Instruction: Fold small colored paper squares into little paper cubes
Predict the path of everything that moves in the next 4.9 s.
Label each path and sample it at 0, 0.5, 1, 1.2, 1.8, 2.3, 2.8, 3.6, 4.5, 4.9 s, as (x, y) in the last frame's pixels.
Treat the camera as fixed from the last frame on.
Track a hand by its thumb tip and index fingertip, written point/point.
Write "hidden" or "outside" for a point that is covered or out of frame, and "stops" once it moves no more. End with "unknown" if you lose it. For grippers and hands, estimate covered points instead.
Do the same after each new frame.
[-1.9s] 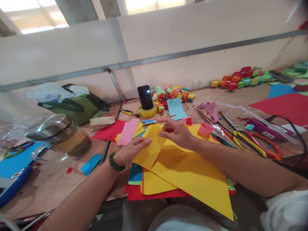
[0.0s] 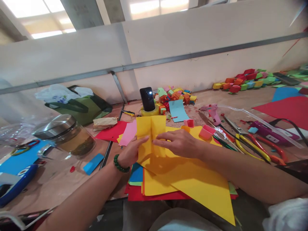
small yellow paper square: (152, 137) (150, 132) (150, 132) (152, 131) (153, 126) (154, 125) (151, 124) (149, 137) (151, 140) (148, 132)
left hand: (150, 136)/(154, 132) (142, 132)/(148, 130) (144, 133)/(148, 126) (147, 134)/(151, 128) (151, 136)/(151, 132) (153, 138)/(152, 135) (151, 134)/(149, 136) (131, 130)/(153, 141) (149, 138)/(150, 133) (144, 136)/(146, 133)
right hand: (166, 140)/(154, 142) (172, 133)/(157, 134) (165, 138)/(159, 137) (164, 135)/(162, 128) (161, 131)/(164, 115) (158, 134)/(161, 124) (161, 131)/(165, 121) (161, 140)/(156, 125) (168, 139)/(154, 140) (170, 136)/(154, 137)

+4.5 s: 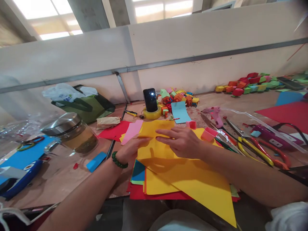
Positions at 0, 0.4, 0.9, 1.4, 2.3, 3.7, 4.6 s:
small yellow paper square: (154, 139) (151, 132) (153, 134) (153, 130) (155, 127) (161, 142) (160, 144)
left hand: (152, 138)/(153, 133) (148, 136)/(149, 132) (147, 133)/(153, 129) (151, 134)/(155, 131) (155, 136)/(153, 133) (150, 154)/(159, 152) (153, 165)/(160, 165)
right hand: (171, 139)/(157, 140) (173, 137)/(157, 137) (171, 137)/(161, 141) (166, 130)/(168, 130) (162, 134)/(165, 124) (174, 153)/(166, 152) (171, 145)/(170, 145)

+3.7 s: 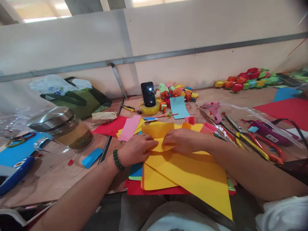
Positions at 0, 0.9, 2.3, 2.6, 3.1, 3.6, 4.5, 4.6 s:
left hand: (147, 150)/(156, 148) (150, 161)/(158, 161) (148, 163)/(160, 157) (148, 163)/(156, 161) (149, 163)/(155, 163) (150, 162)/(155, 163) (150, 161)/(152, 164) (155, 160)/(155, 162)
right hand: (172, 149)/(163, 148) (169, 141)/(168, 141) (163, 142)/(167, 145) (163, 142)/(167, 144) (164, 142)/(167, 144) (169, 145)/(167, 139) (176, 145)/(165, 149) (171, 157)/(166, 161)

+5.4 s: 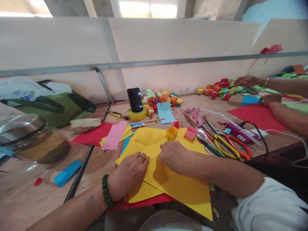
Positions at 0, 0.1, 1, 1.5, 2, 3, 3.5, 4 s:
small yellow paper square: (148, 145) (148, 146) (143, 157) (142, 155) (142, 155) (143, 152) (144, 151) (149, 148)
left hand: (142, 165)/(145, 166) (142, 164)/(144, 167) (134, 176)/(141, 175) unknown
right hand: (169, 158)/(167, 162) (169, 157)/(167, 160) (156, 164)/(155, 168) (149, 154)/(153, 155) (148, 153)/(153, 154) (151, 158)/(152, 146) (161, 152)/(155, 146) (168, 151)/(157, 146)

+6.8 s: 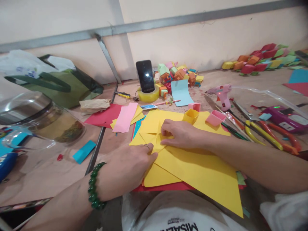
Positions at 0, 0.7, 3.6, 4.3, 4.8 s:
left hand: (142, 161)/(151, 163) (145, 164)/(148, 167) (142, 167)/(149, 170) (145, 169)/(153, 165) (152, 166)/(154, 167)
right hand: (161, 143)/(164, 137) (175, 136)/(167, 133) (159, 141)/(163, 140) (158, 140)/(162, 140) (160, 147)/(158, 134)

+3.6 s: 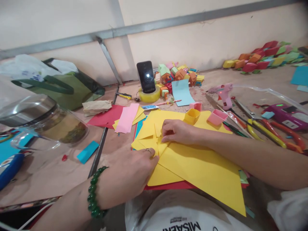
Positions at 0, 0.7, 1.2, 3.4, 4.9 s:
small yellow paper square: (154, 141) (153, 141) (153, 138) (154, 135) (157, 123)
left hand: (144, 167)/(152, 170) (147, 169)/(155, 164) (155, 165)/(157, 167) unknown
right hand: (161, 141)/(165, 140) (160, 140)/(164, 140) (162, 147)/(160, 134) (168, 138)/(166, 131) (165, 114)/(162, 105)

